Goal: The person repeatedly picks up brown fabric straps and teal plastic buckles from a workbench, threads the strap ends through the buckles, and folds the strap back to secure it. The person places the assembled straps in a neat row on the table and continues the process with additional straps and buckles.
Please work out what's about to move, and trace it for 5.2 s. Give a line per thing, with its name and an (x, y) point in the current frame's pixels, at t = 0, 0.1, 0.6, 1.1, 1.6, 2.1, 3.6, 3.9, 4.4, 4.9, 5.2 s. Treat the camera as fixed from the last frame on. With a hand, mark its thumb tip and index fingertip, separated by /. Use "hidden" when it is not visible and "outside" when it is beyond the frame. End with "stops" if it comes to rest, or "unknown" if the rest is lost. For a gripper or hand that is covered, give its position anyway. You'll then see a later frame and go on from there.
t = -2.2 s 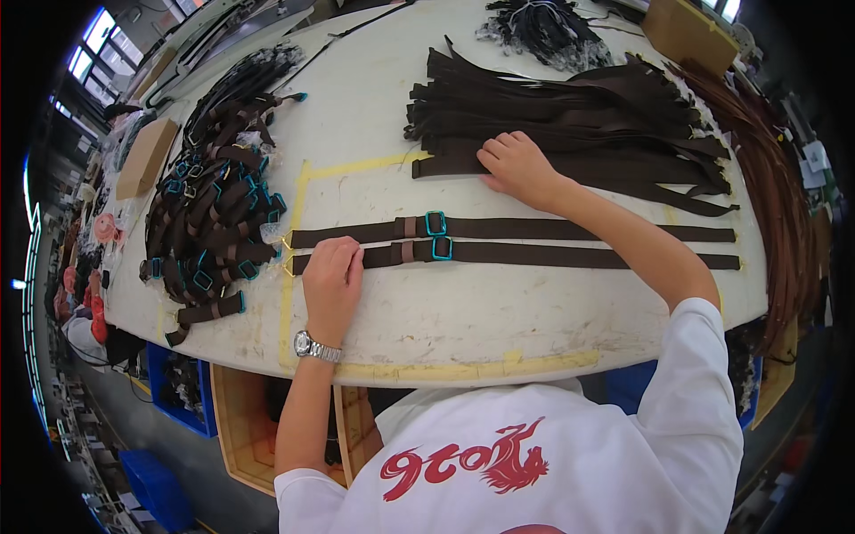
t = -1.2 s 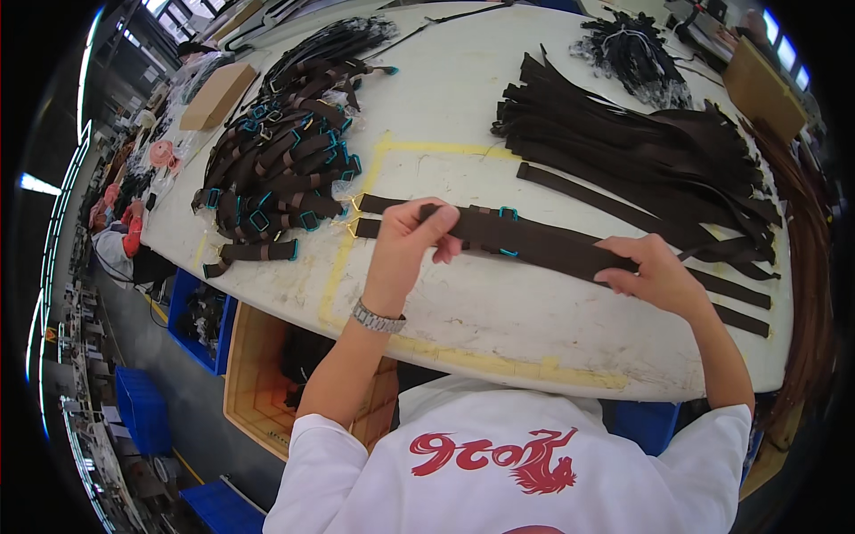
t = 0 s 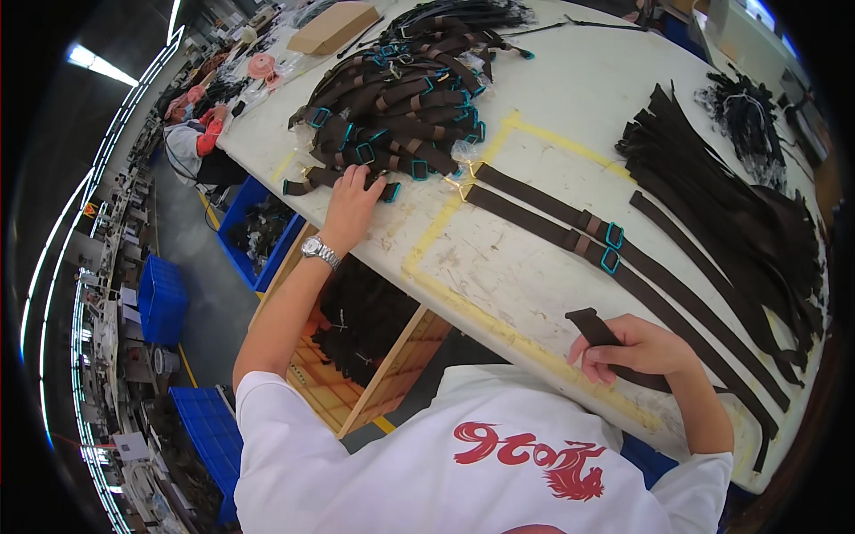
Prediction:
long brown fabric strap: (657, 382) (652, 381) (653, 381) (654, 397) (653, 413) (657, 417) (664, 427) (647, 428) (642, 426) (635, 424) (634, 427)
short brown strap with teal buckle and gold clasp: (345, 182) (344, 179) (504, 234) (560, 323) (560, 288) (568, 270) (524, 313) (515, 326) (517, 344) (518, 352) (507, 351)
left hand: (367, 197)/(380, 181) (367, 191)/(380, 178) (517, 235)/(522, 244) (556, 324)/(561, 333) (559, 304)/(578, 285) (510, 248)/(545, 222) (549, 392)/(573, 350) (537, 415)/(566, 373) (536, 426)/(561, 384) (533, 443)/(562, 400) (524, 449)/(556, 406)
right hand: (587, 356)/(576, 365) (580, 353)/(572, 367) (600, 284)/(577, 302) (602, 321)/(601, 319) (610, 300)/(595, 315) (622, 316)/(625, 325) (583, 373)/(564, 402) (568, 393)/(552, 421) (565, 405)/(555, 432) (555, 431)/(548, 449) (552, 433)/(550, 449)

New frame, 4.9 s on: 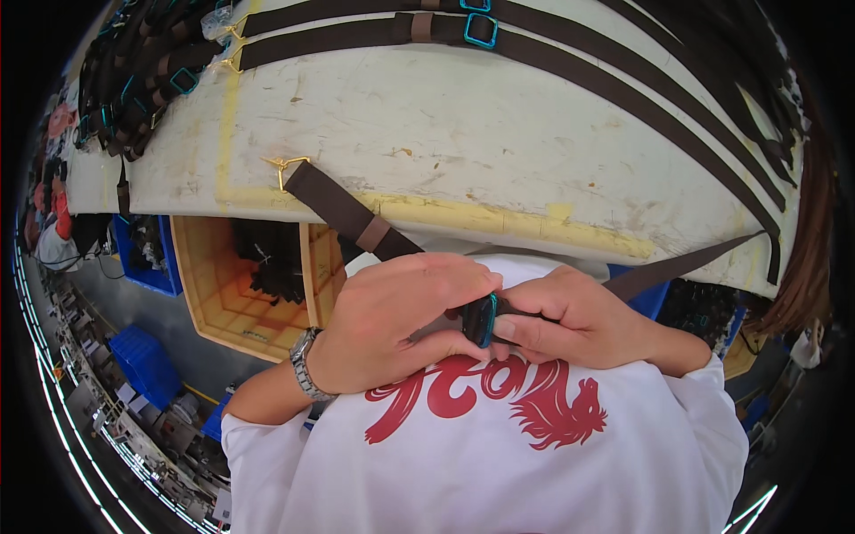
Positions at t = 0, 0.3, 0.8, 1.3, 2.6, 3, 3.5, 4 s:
long brown fabric strap: (625, 286) (625, 289) (635, 286) (646, 290) (635, 298) (642, 297) (649, 301) (651, 296)
short brown strap with teal buckle and gold clasp: (382, 240) (368, 246) (367, 252) (361, 256) (360, 261) (361, 222) (398, 224) (404, 221)
left hand: (479, 351)/(492, 284) (470, 363)/(487, 293) (477, 355)/(488, 287) (474, 346)/(483, 283) (489, 343)/(498, 278) (482, 352)/(521, 273) (478, 319)/(456, 294) (474, 313)/(431, 302)
right hand: (500, 332)/(504, 352) (500, 331)/(509, 349) (500, 324)/(497, 351) (499, 320)/(502, 348) (505, 299)/(498, 329) (505, 319)/(474, 234) (508, 301)/(501, 273) (504, 313)/(505, 279)

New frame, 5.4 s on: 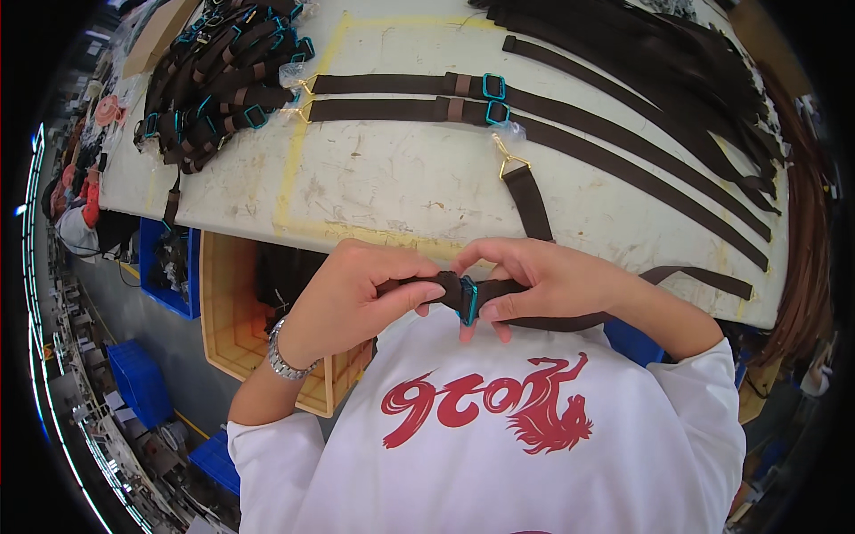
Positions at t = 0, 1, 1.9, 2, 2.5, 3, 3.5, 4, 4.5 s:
long brown fabric strap: (588, 320) (597, 303) (601, 294) (601, 294) (599, 299) (602, 302) (607, 301) stops
short brown strap with teal buckle and gold clasp: (537, 227) (555, 278) (552, 261) (552, 261) (551, 269) (555, 271) stops
left hand: (430, 291)/(437, 286) (453, 361)/(448, 359) (456, 332)/(457, 343) (459, 329)/(461, 340) (466, 347)/(457, 352) (469, 335)/(472, 338) (472, 342)/(471, 351) (472, 319)/(477, 320) (476, 330)/(473, 330)
right hand: (482, 316)/(457, 287) (484, 347)/(481, 350) (482, 359)/(462, 302) (484, 357)/(465, 299) (486, 366)/(468, 311) (490, 361)/(478, 306) (495, 377)/(479, 322) (490, 353)/(481, 295) (490, 355)/(483, 301)

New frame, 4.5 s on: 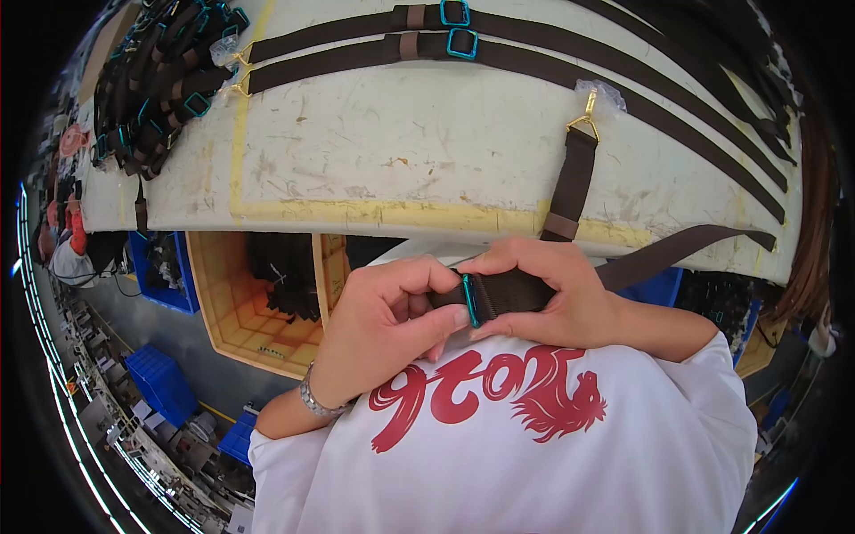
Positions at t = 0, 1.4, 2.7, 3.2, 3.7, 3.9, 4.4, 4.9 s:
long brown fabric strap: (623, 272) (582, 296) (671, 279) (651, 280) (562, 285) (560, 283) (554, 278) (628, 279)
short brown strap with teal buckle and gold clasp: (560, 227) (556, 240) (525, 243) (561, 197) (585, 188) (566, 179) (556, 185) (517, 176)
left hand: (461, 307)/(458, 306) (381, 241)/(393, 236) (439, 368)/(447, 370) (463, 234)/(461, 220) (524, 250)/(506, 235) (525, 244)/(500, 236) (520, 253)/(510, 245) (496, 216)/(492, 206)
right hand: (480, 334)/(466, 272) (538, 278)/(522, 216) (536, 167)/(474, 190) (522, 206)/(469, 197) (558, 179)/(552, 186) (530, 182)/(534, 184) (563, 113)/(515, 143) (523, 143)/(480, 211)

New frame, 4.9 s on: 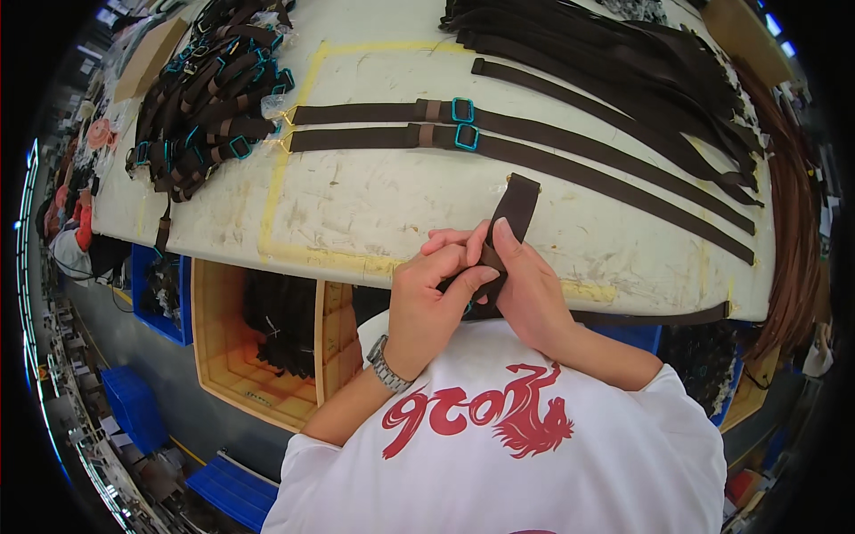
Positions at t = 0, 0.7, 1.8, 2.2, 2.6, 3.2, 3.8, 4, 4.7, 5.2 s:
long brown fabric strap: (590, 318) (582, 313) (567, 313) (577, 312) (582, 315) (594, 317) (595, 317) (607, 315) (572, 318) (559, 315)
short brown strap with teal buckle and gold clasp: (501, 243) (507, 232) (414, 300) (414, 317) (420, 362) (424, 381) (424, 372) (409, 355) (475, 387) (440, 368)
left hand: (484, 275)/(481, 267) (484, 251)/(472, 259) (366, 276)/(386, 324) (362, 314)/(385, 346) (370, 318)/(384, 311) (421, 393)/(420, 359) (437, 391)/(439, 357) (425, 368)/(420, 347) (482, 404)/(488, 346) (460, 387)/(453, 346)
right hand: (506, 217)/(472, 269) (496, 232)/(462, 248) (429, 332)/(442, 298) (441, 337)/(458, 300) (455, 377)/(464, 356) (500, 385)/(499, 375) (485, 383)/(470, 359) (487, 369)/(481, 331) (499, 378)/(525, 398) (542, 387)/(562, 388)

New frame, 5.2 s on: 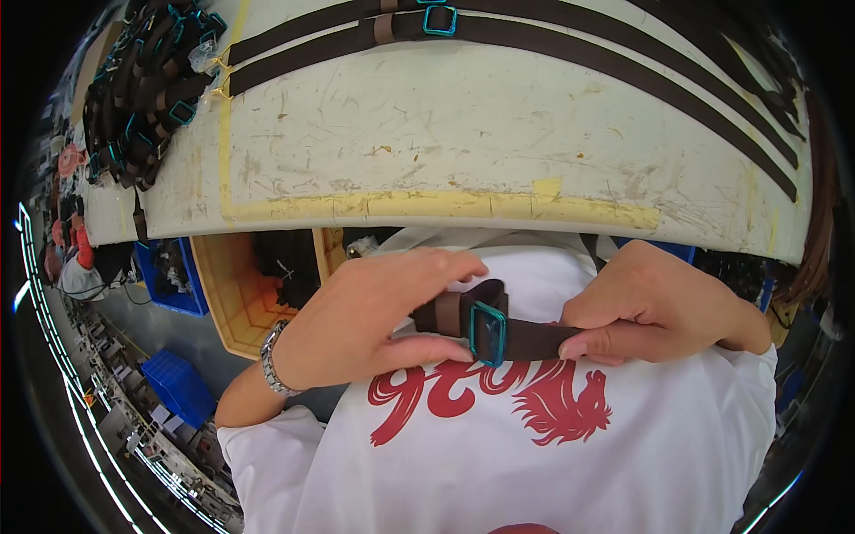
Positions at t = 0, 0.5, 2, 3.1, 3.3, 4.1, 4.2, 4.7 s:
long brown fabric strap: (590, 246) (596, 249) (630, 210) (680, 104) stops
short brown strap with teal buckle and gold clasp: (448, 314) (454, 333) (174, 239) (320, 62) (311, 57) stops
long brown fabric strap: (701, 37) (701, 37) (701, 37) (729, 20) (714, 16) (688, 3) (639, 16) (695, 32)
left hand: (467, 351)/(453, 301) (433, 377)/(420, 344) (151, 187)/(158, 210) (248, 82)/(241, 62) (244, 79)/(240, 61) (250, 78)/(262, 87) (285, 65)/(298, 75) (244, 39)/(256, 40)
right hand: (569, 361)/(594, 356) (517, 366)/(555, 339) (820, 217)/(819, 239) outside outside unknown

